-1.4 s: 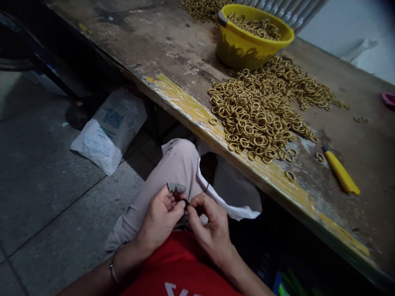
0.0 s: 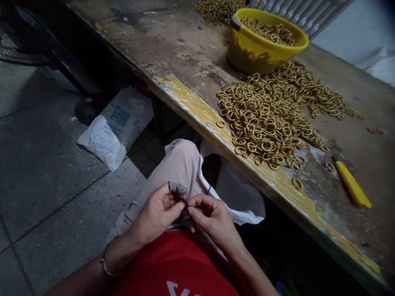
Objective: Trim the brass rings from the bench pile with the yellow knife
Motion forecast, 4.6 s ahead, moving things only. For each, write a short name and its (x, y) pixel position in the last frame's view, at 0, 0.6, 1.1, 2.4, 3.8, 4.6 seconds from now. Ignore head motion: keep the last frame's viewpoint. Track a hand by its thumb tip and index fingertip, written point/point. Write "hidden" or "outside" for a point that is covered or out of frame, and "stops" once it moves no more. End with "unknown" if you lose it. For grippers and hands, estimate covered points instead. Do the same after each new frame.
left hand: (185, 206)/(184, 197) (182, 203)/(180, 195) (184, 206)/(181, 198) (189, 214)/(185, 203) (184, 201)/(182, 200) (190, 206)/(185, 200)
right hand: (186, 208)/(188, 210) (188, 210)/(188, 209) (186, 210)/(185, 214) (193, 202)/(192, 206) (195, 203)/(194, 199) (195, 203)/(194, 204)

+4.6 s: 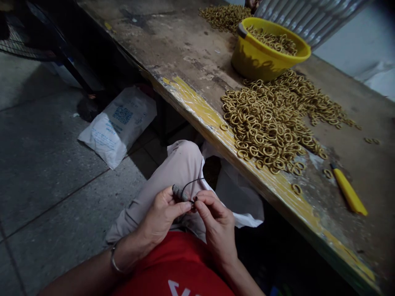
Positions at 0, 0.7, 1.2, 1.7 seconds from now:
left hand: (193, 206)/(187, 199) (185, 206)/(184, 199) (180, 206)/(188, 203) (185, 206)/(183, 200)
right hand: (198, 203)/(196, 204) (191, 200)/(193, 203) (186, 203)/(187, 208) (187, 205)/(187, 207)

